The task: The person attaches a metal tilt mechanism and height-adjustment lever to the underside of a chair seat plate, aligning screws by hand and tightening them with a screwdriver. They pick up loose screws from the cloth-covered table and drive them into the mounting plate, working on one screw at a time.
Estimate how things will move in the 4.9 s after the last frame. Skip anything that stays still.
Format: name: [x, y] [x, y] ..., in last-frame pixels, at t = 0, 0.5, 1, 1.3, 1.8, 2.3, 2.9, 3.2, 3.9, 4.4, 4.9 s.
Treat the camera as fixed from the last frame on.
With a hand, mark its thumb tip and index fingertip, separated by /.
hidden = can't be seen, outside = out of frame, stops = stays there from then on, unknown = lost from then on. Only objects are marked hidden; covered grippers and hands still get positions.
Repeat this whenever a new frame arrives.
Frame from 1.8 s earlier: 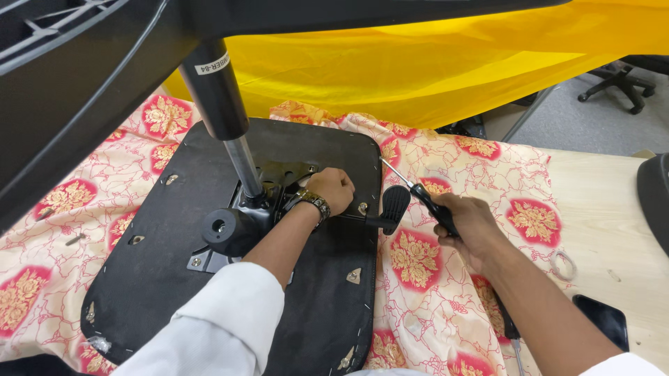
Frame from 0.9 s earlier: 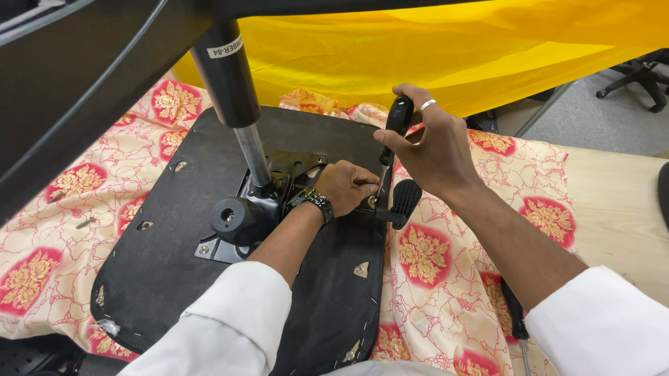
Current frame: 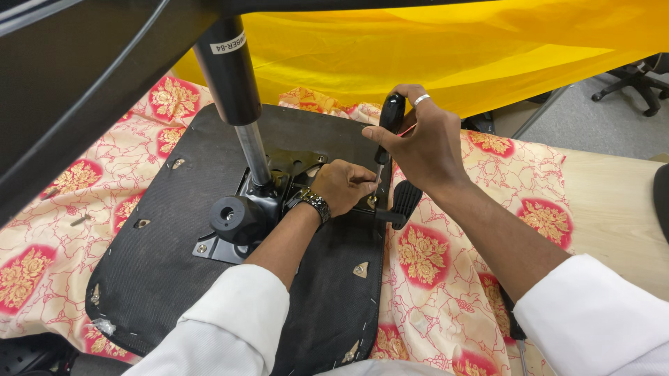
left hand: [374, 186]/[375, 179] [374, 190]/[377, 183] [375, 192]/[379, 187] [373, 190]/[377, 186] [373, 192]/[376, 188] [371, 205]/[374, 196] stops
right hand: [366, 132]/[395, 97] [370, 122]/[391, 98] [371, 127]/[366, 100] [369, 128]/[380, 90] [376, 126]/[382, 98] [382, 131]/[382, 101] [387, 128]/[388, 97] [378, 133]/[391, 100] [379, 131]/[389, 101] [387, 129]/[390, 104] [389, 127]/[391, 93]

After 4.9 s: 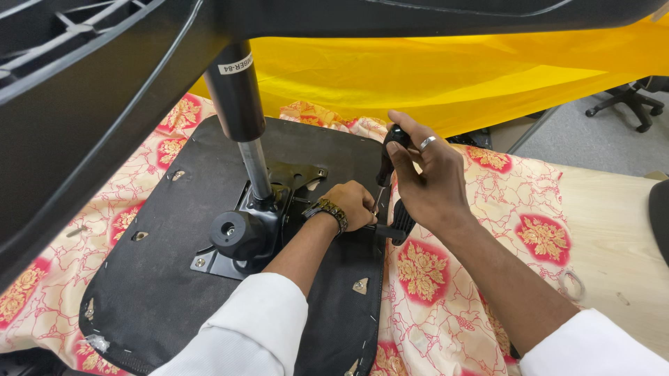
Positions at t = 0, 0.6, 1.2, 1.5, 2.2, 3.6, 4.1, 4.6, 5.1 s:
right hand: [390, 144]/[392, 111] [388, 148]/[399, 122] [390, 145]/[399, 109] [380, 156]/[391, 120] [384, 150]/[397, 120] [390, 145]/[394, 112] [386, 149]/[398, 121] [378, 153]/[391, 126] [394, 148]/[408, 118]

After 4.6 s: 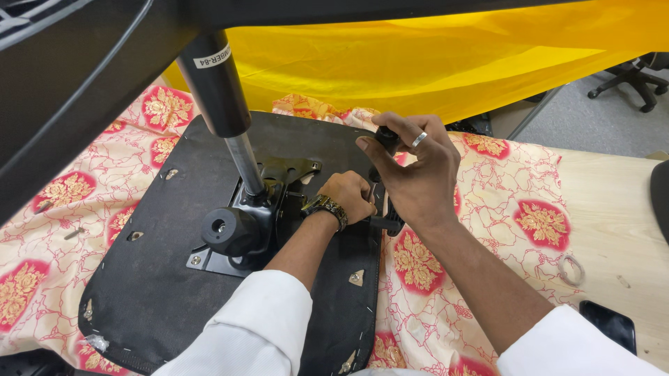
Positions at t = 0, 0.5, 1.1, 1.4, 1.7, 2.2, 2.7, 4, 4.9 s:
black-handled screwdriver: [380, 155] [387, 152] [393, 151] [384, 149] [378, 146] [371, 152] [395, 144] [452, 156] [448, 161]
left hand: [372, 212]/[368, 207] [371, 212]/[368, 209] [368, 209]/[367, 207] [368, 210]/[367, 207] [371, 211]/[370, 206] [371, 208]/[368, 204] [373, 207]/[369, 205] [382, 207]/[362, 198] [380, 209]/[361, 195]
right hand: [365, 144]/[377, 115] [381, 138]/[394, 106] [389, 138]/[400, 108] [381, 141]/[384, 108] [370, 141]/[372, 106] [355, 153]/[360, 112] [393, 132]/[409, 92] [466, 133]/[492, 107] [464, 137]/[488, 114]

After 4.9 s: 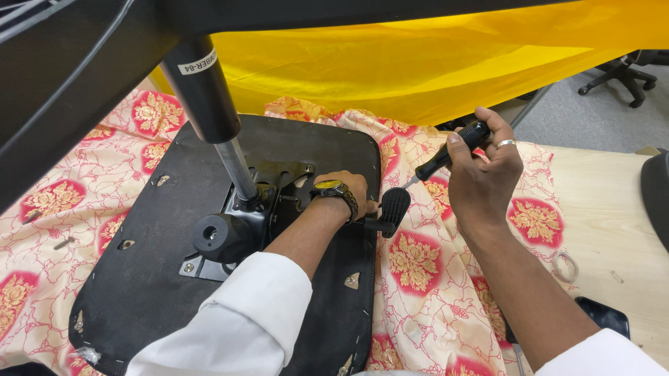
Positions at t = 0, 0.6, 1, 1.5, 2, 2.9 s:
black-handled screwdriver: [440, 160] [441, 160] [442, 158] [443, 159] [445, 157] [457, 167]
left hand: [375, 210]/[356, 196] [374, 210]/[355, 198] [370, 204]/[359, 199] [361, 200]/[366, 201] [365, 202]/[361, 198] [366, 207]/[365, 197]
right hand: [455, 136]/[479, 112] [455, 137]/[479, 113] [457, 135]/[482, 112] [459, 134]/[482, 113] [462, 132]/[484, 111] [486, 135]/[500, 123]

